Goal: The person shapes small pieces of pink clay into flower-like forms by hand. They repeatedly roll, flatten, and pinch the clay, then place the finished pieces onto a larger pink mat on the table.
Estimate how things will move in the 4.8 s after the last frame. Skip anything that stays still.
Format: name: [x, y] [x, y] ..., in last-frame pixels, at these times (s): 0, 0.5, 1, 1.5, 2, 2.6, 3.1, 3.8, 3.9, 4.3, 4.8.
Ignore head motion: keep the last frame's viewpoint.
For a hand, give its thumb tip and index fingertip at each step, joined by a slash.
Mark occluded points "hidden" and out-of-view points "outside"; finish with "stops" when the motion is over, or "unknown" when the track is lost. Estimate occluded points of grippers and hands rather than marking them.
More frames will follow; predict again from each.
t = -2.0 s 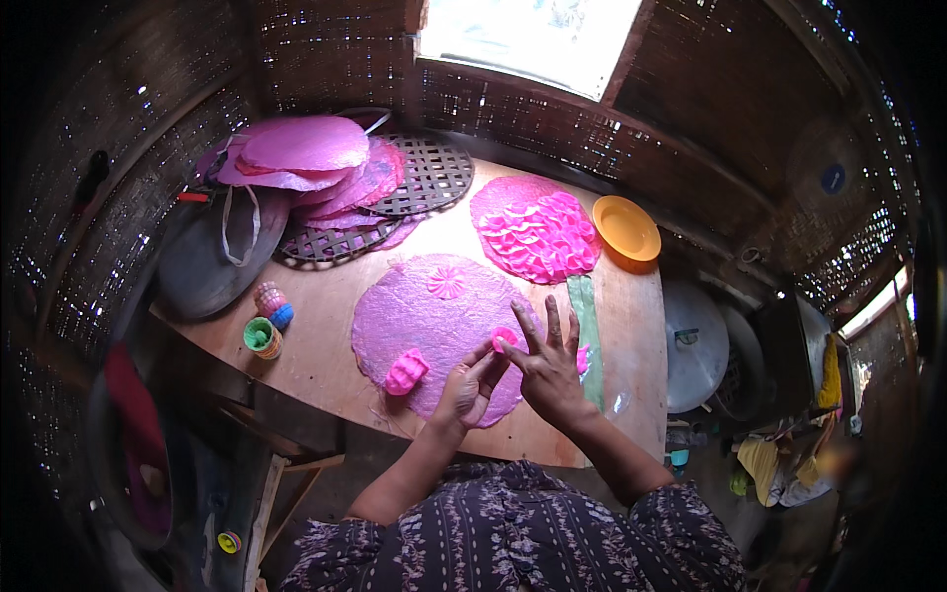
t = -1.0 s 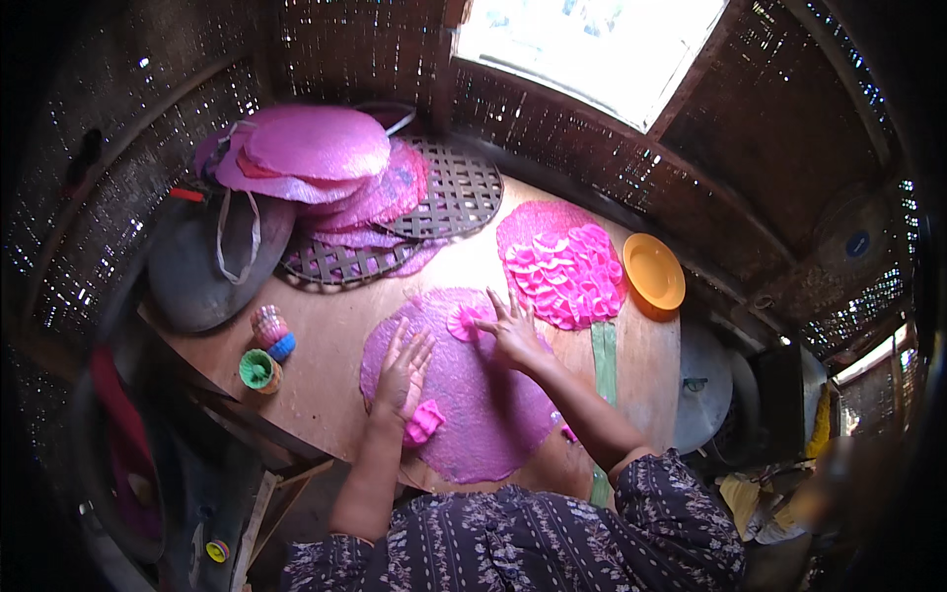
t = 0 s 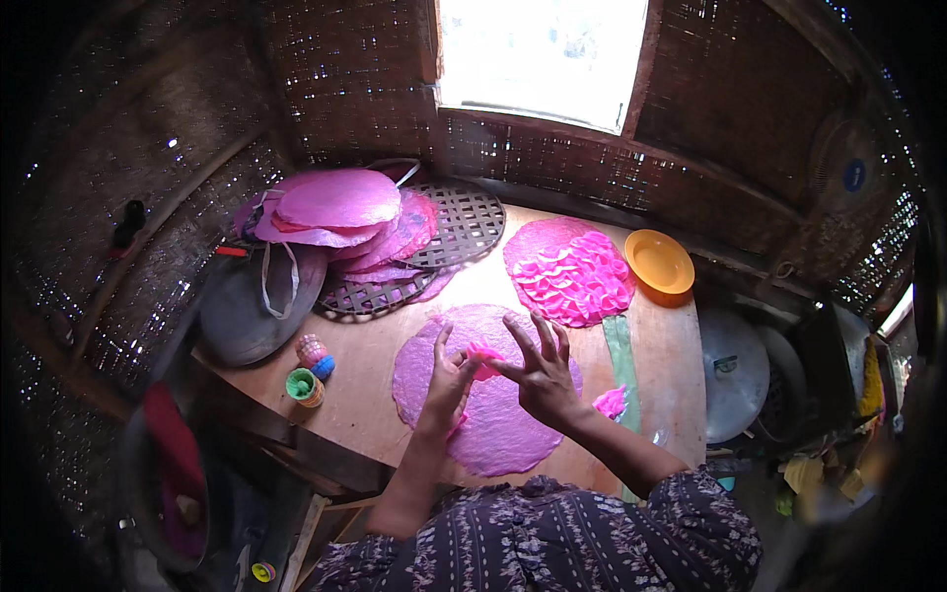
pink clay flower: [479, 360] [484, 372] [502, 374] [532, 308] [567, 239] hidden hidden hidden hidden hidden hidden
pink clay lump: [610, 403] [610, 403] [610, 403] [610, 403] [610, 403] [610, 403] [610, 403] [610, 403] [610, 403] [610, 403] [592, 414]
left hand: [474, 354]/[449, 327] [488, 380]/[459, 332] [500, 380]/[476, 343] [512, 366]/[476, 336] [529, 383]/[517, 360] [528, 384]/[518, 364] [521, 382]/[514, 367] [500, 329]/[536, 322] [506, 338]/[542, 331] [439, 404]/[466, 387] [553, 427]/[580, 421]
right hand: [522, 370]/[492, 365] [520, 371]/[498, 357] [505, 375]/[509, 337] [538, 313]/[535, 275] [572, 234]/[578, 229] [609, 234]/[609, 225] [674, 289]/[670, 282] [533, 421]/[527, 391] [550, 401]/[540, 374] [457, 479]/[453, 436] [603, 415]/[589, 398]

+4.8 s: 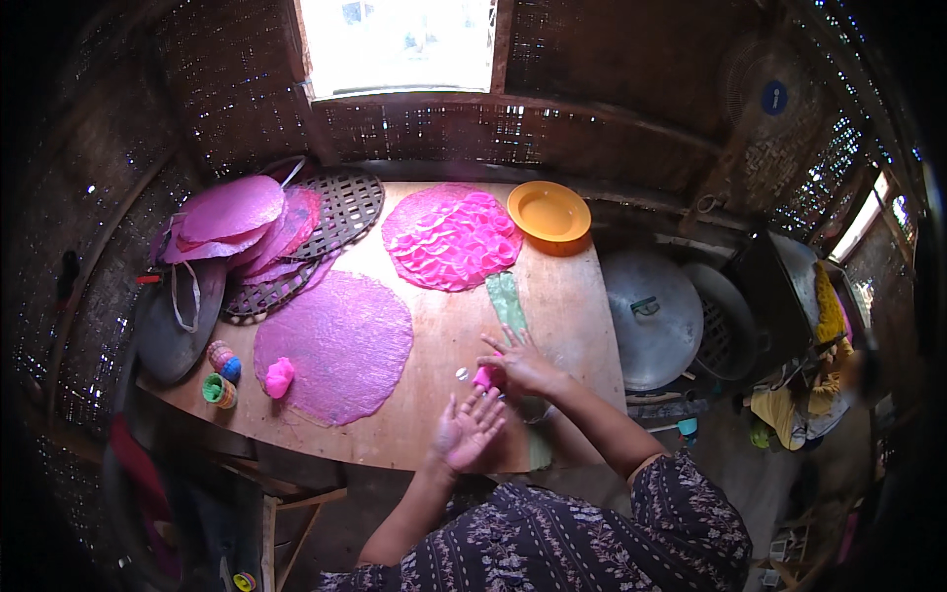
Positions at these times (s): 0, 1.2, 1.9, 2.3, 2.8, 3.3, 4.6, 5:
pink clay lump: [487, 377] [689, 438] [652, 433] [595, 440] [548, 442] [517, 442] [474, 402] [460, 428]
clear plastic sheet: [506, 388] [506, 388] [506, 388] [506, 388] [506, 388] [506, 388] [465, 404] [445, 408]
left hand: [449, 395]/[477, 386] [590, 430]/[563, 316] [587, 375]/[584, 328] [577, 364]/[572, 307] [553, 382]/[574, 355] [500, 398]/[538, 393] [473, 362]/[497, 362] [457, 382]/[479, 370]
right hand: [503, 377]/[485, 361] [630, 486]/[619, 377] [598, 460]/[590, 362] [607, 491]/[601, 393] [608, 526]/[561, 455] [480, 396]/[490, 383] [487, 384]/[476, 378] [459, 423]/[467, 408]

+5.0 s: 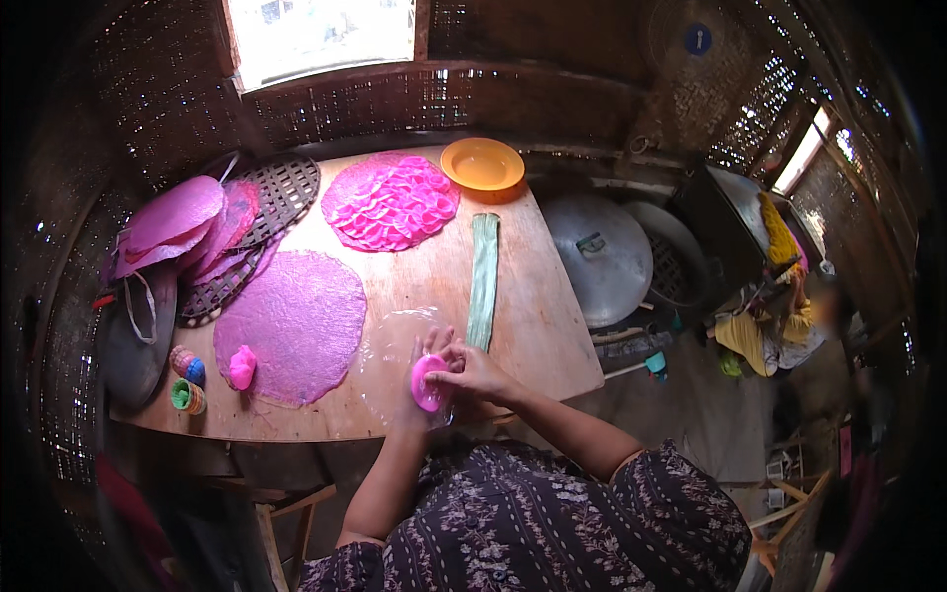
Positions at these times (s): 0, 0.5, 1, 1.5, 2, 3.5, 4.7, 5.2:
pink clay lump: [429, 382] [488, 313] [486, 341] [494, 286] [494, 261] [456, 301] [383, 283] [402, 276]
clear plastic sheet: [410, 367] [462, 319] [464, 315] [467, 271] [472, 262] [447, 289] [434, 299] [434, 299]
left hand: [417, 340]/[436, 325] [483, 406]/[478, 381] [492, 419]/[480, 391] [490, 423]/[479, 396] [488, 418]/[480, 392] [395, 243]/[435, 260] [370, 297]/[358, 293] [398, 299]/[382, 298]
right hand: [427, 376]/[432, 362] [486, 307]/[484, 308] [471, 366]/[503, 324] [481, 297]/[511, 260] [477, 270]/[497, 261] [418, 283]/[409, 269] [396, 305]/[376, 285] [408, 278]/[391, 267]

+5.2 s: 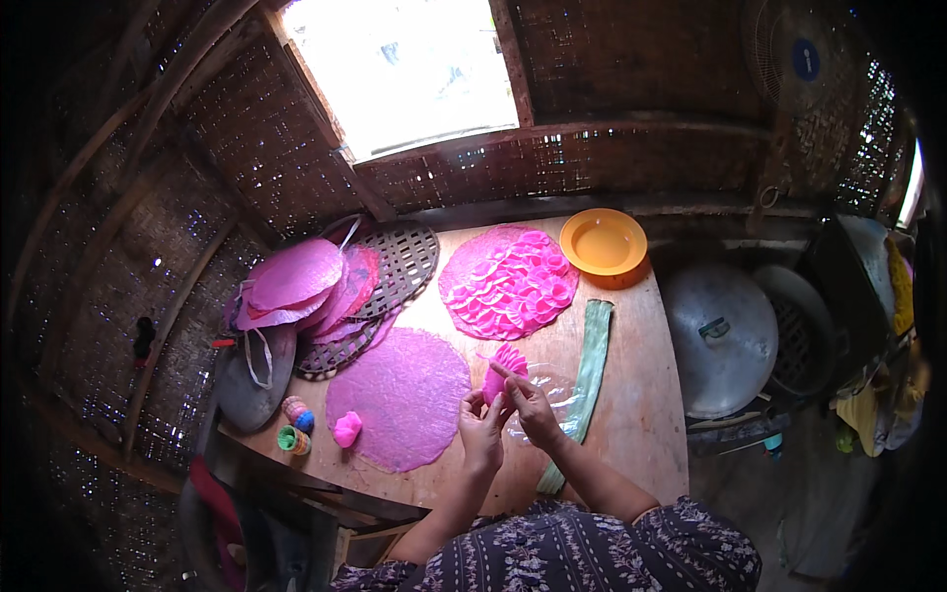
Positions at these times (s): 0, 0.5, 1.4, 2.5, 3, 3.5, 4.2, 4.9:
pink clay lump: [503, 376] [508, 433] [508, 433] [508, 433] [508, 433] [508, 433] [508, 433] [479, 435]
pink clay flower: hidden [513, 368] [474, 439] [449, 448] [453, 450] [454, 424] [407, 351] [407, 351]
left hand: [498, 396]/[484, 390] [490, 420]/[487, 404] [462, 422]/[477, 417] [454, 447]/[451, 435] [459, 450]/[455, 438] [414, 423]/[445, 413] [412, 425]/[434, 406] [430, 422]/[450, 399]
right hand: [506, 382]/[492, 366] [529, 367]/[504, 368] [494, 393]/[464, 392] [466, 435]/[466, 431] [465, 438]/[460, 426] [462, 401]/[466, 399] [422, 332]/[439, 333] [486, 435]/[486, 422]

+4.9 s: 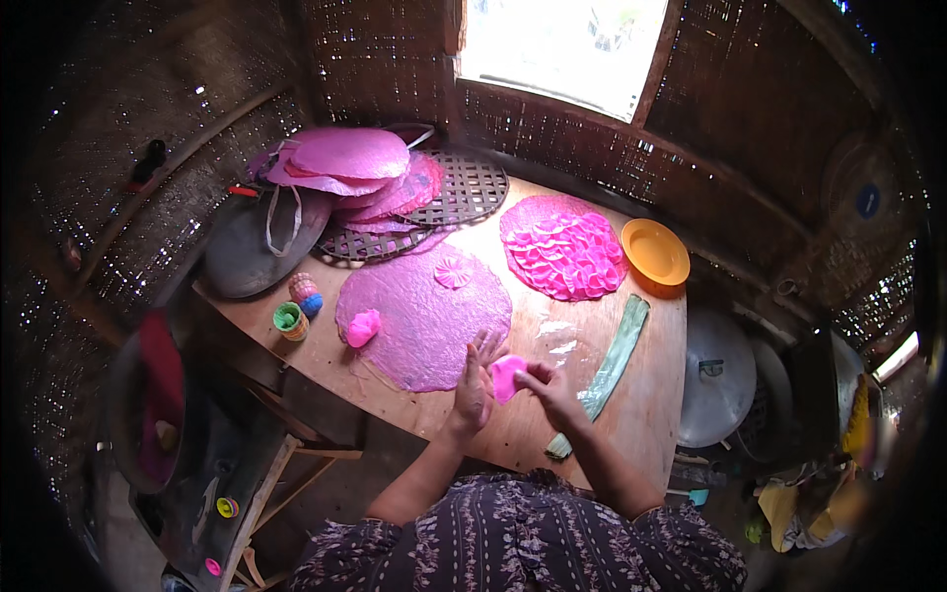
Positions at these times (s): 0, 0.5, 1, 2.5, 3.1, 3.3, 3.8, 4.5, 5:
pink clay lump: [506, 377] [506, 391] [506, 404] [587, 411] [623, 350] [630, 339] [589, 418] [632, 332] [582, 374]
clear plastic sheet: [564, 360] [564, 360] [567, 360] [592, 382] [605, 331] [608, 321] [565, 402] [608, 339] [600, 369]
left hand: [468, 348]/[488, 332] [520, 395]/[564, 444] [498, 368]/[539, 365] [563, 475]/[566, 453] [559, 476]/[563, 455] [560, 474]/[564, 453] [559, 478]/[564, 456] [556, 469]/[563, 446] [572, 344]/[570, 328]
right hand: [513, 380]/[514, 368] [469, 536]/[444, 460] [571, 334]/[575, 323] [569, 426]/[599, 401] [609, 351]/[636, 335] [613, 337]/[638, 326] [575, 421]/[599, 398] [616, 327]/[632, 314] [582, 372]/[580, 319]

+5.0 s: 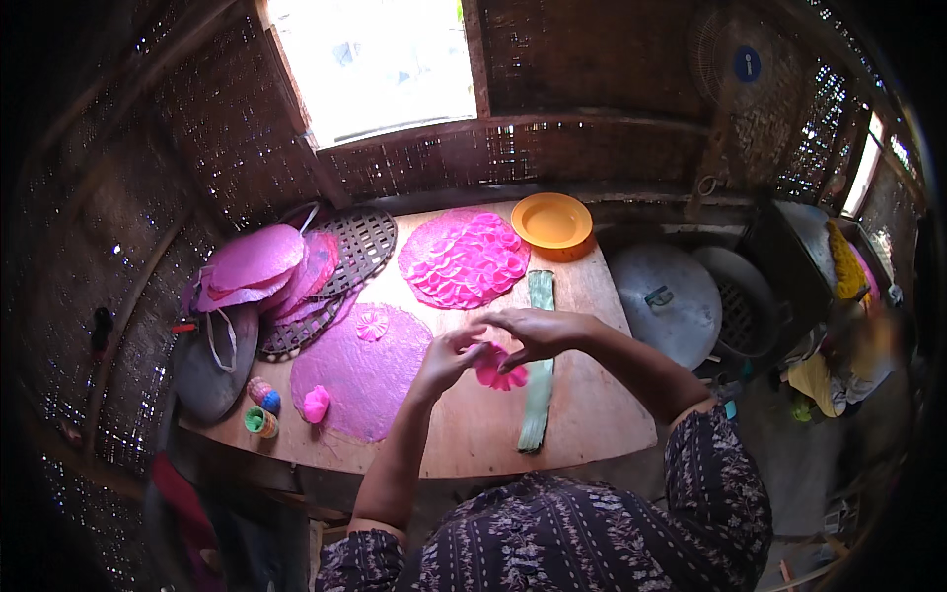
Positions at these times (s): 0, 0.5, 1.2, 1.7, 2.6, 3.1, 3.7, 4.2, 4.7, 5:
pink clay lump: [500, 369] [418, 353] [454, 333] [503, 392] stops
pink clay flower: hidden hidden hidden [468, 342] [459, 378] [442, 364] [430, 363] [430, 386] [424, 381] [432, 370]
clear plastic sheet: [505, 360] [515, 387] [536, 379] stops
left hand: [484, 346]/[482, 331] [404, 357]/[396, 349] [453, 365]/[437, 357] [444, 368]/[432, 350] [464, 378]/[456, 370] [445, 365]/[437, 358] [420, 352]/[421, 349] [420, 378]/[421, 375] [401, 368]/[415, 371] [388, 367]/[425, 362]
right hand: [502, 367]/[478, 321] [493, 374]/[487, 350] [456, 348]/[440, 338] [505, 322]/[465, 323] [492, 342]/[452, 347] [456, 348]/[447, 343] [465, 363]/[447, 356] [445, 377]/[432, 369] [447, 364]/[438, 357] [443, 353]/[441, 334]

